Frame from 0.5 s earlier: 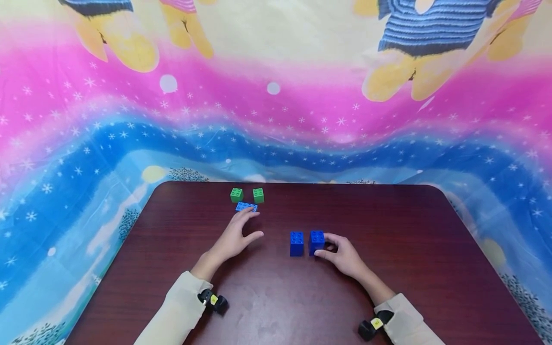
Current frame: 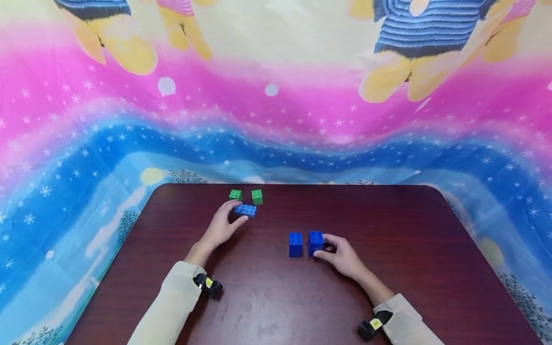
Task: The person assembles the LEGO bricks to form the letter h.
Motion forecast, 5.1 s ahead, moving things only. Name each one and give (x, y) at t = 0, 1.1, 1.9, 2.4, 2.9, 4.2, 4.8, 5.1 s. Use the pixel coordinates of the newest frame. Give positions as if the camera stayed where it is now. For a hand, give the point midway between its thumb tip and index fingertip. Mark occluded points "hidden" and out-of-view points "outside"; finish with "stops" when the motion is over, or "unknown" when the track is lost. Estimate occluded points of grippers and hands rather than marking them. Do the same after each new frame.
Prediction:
light blue 2x4 LEGO brick: (246, 210) (247, 213) (247, 213) (249, 214) (253, 216) (289, 227) (301, 234) (302, 235)
left hand: (246, 210) (246, 211) (246, 212) (247, 213) (251, 215) (287, 227) (300, 235) (301, 236)

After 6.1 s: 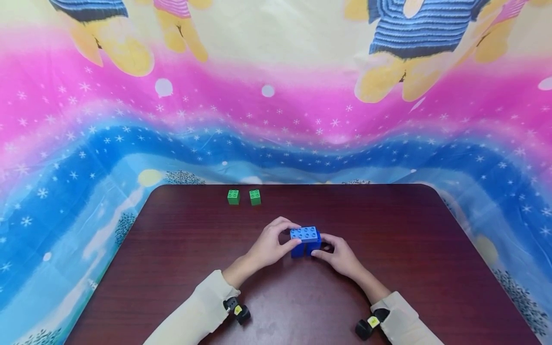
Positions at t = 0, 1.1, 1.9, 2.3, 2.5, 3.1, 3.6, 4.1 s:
right hand: (313, 245) (313, 232) stops

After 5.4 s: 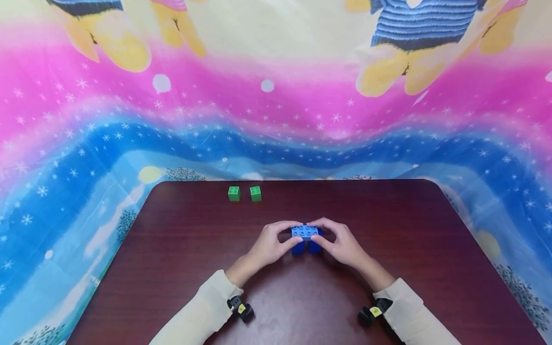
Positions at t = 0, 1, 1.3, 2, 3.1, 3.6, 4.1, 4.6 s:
left hand: (305, 232) (305, 235) (304, 232) (304, 233) (304, 233) (303, 232) (277, 220) (247, 204)

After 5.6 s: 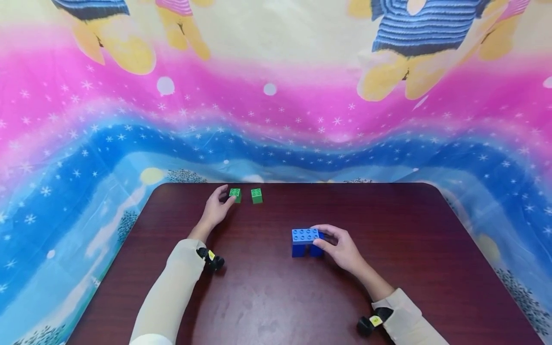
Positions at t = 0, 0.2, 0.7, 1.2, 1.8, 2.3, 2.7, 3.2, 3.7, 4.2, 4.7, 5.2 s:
green 2x2 LEGO brick: (235, 196) (235, 196) (236, 195) (236, 195) (237, 197) (235, 198) (236, 198) (240, 199) (246, 199) (260, 203) (277, 210) (294, 221)
left hand: (233, 191) (233, 190) (235, 191) (237, 193) (238, 197) (235, 196) (237, 196) (240, 197) (247, 197) (262, 201) (280, 210) (298, 221)

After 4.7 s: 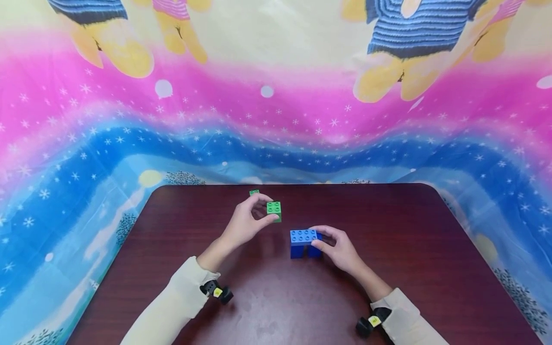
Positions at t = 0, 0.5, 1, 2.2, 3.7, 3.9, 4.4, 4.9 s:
green 2x2 LEGO brick: (274, 211) (291, 221) (298, 228) stops
left hand: (278, 211) (295, 222) (303, 229) (303, 230) stops

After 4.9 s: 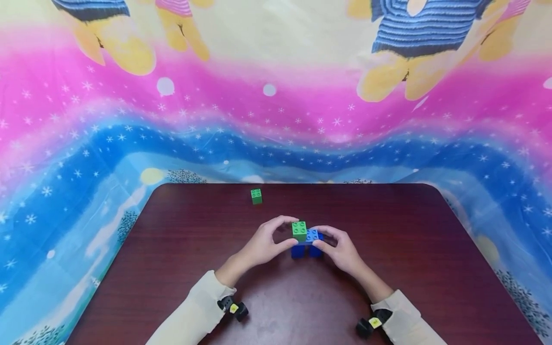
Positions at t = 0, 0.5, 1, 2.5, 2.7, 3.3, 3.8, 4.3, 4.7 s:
green 2x2 LEGO brick: (256, 196) (256, 196) (256, 196) (257, 196) (257, 196) (258, 198) (259, 198) (270, 199) (281, 204)
left hand: (301, 232) (284, 224) (272, 211) (259, 193) (258, 193) (259, 194) (261, 194) (273, 197) (284, 201)

